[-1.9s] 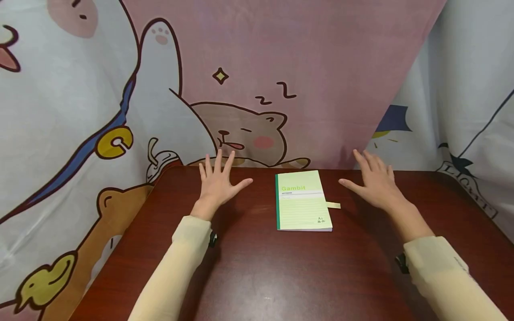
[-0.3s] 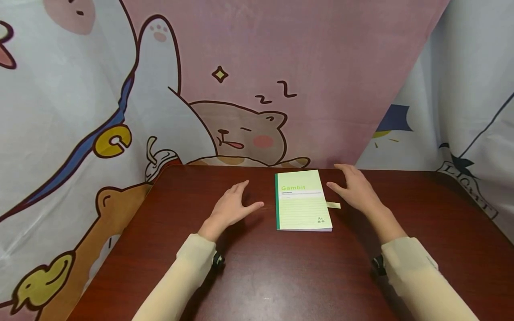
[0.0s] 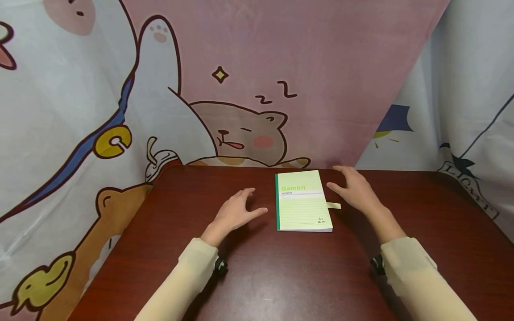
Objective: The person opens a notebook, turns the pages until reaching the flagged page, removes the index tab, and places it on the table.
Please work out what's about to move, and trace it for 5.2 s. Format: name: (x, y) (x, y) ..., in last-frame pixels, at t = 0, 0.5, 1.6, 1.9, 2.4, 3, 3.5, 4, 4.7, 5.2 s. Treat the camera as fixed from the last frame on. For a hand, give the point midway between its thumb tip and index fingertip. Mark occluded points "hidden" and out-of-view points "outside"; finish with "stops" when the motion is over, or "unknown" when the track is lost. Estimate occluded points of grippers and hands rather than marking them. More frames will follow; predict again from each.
left hand: (266, 199) (275, 210) (283, 220) (284, 220) (285, 222) (285, 222) (285, 221) (284, 220) (286, 219) (289, 216)
right hand: (338, 176) (334, 179) (327, 185) (327, 186) (327, 187) (326, 188) (327, 187) (329, 183) (327, 179) (324, 176)

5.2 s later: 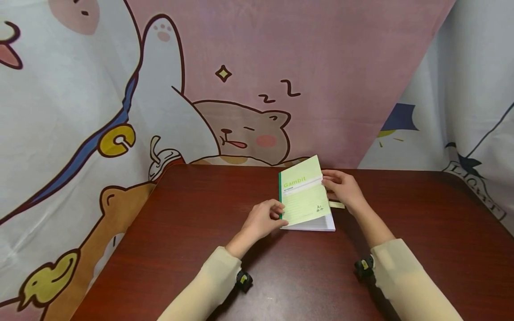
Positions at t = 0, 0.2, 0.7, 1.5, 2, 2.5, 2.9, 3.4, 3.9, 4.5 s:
green-covered lined notebook: (305, 196) (305, 196) (305, 196) (303, 196) (302, 196) (301, 196) (301, 197) (301, 198) (297, 197) (291, 196)
left hand: (292, 216) (293, 215) (295, 214) (297, 210) (296, 206) (295, 206) (292, 205) (286, 198) (276, 189) (259, 188)
right hand: (328, 176) (327, 174) (324, 172) (315, 169) (310, 170) (306, 169) (306, 170) (309, 171) (314, 172) (317, 173)

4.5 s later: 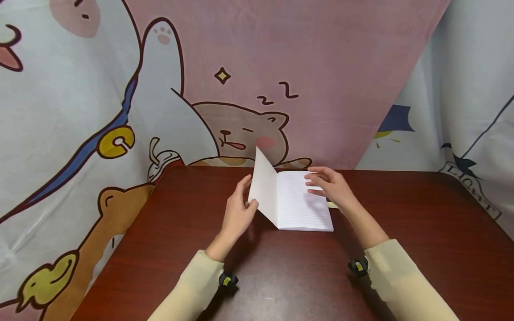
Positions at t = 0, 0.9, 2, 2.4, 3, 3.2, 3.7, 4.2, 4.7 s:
green-covered lined notebook: (289, 196) (284, 197) (283, 198) (282, 198) stops
left hand: (258, 188) (247, 192) (242, 194) (240, 195) (238, 198) (238, 199) (237, 202) (236, 205) (236, 208)
right hand: (315, 173) (320, 173) (328, 178) (330, 180) (330, 184) (330, 185) (329, 187) stops

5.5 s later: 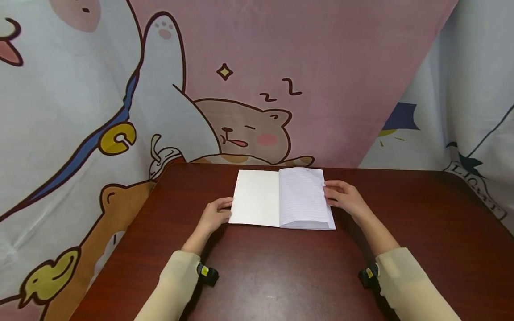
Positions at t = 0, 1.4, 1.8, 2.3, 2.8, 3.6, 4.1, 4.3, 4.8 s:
right hand: (330, 187) (324, 183) (323, 182) (321, 179) (319, 177) (317, 173) (314, 171) stops

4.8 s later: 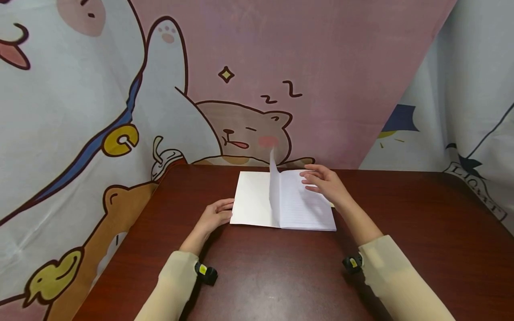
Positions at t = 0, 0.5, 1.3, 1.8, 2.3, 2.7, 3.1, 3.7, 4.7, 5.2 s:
right hand: (311, 171) (314, 170) (322, 167) (327, 166) (330, 168) (332, 170) (333, 171) (332, 176) (332, 188) (332, 187)

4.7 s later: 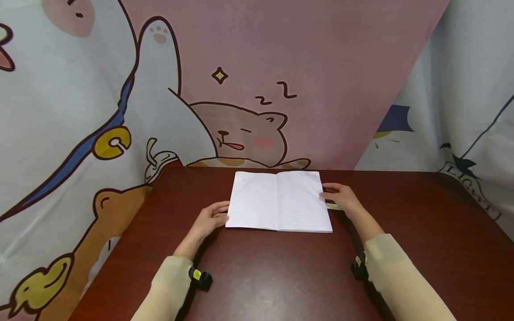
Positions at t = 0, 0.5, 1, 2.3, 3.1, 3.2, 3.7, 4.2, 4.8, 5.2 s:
right hand: (328, 189) (328, 188) (328, 189) (328, 187) (325, 184) (325, 184) (326, 182) (321, 182) (310, 187) (306, 190)

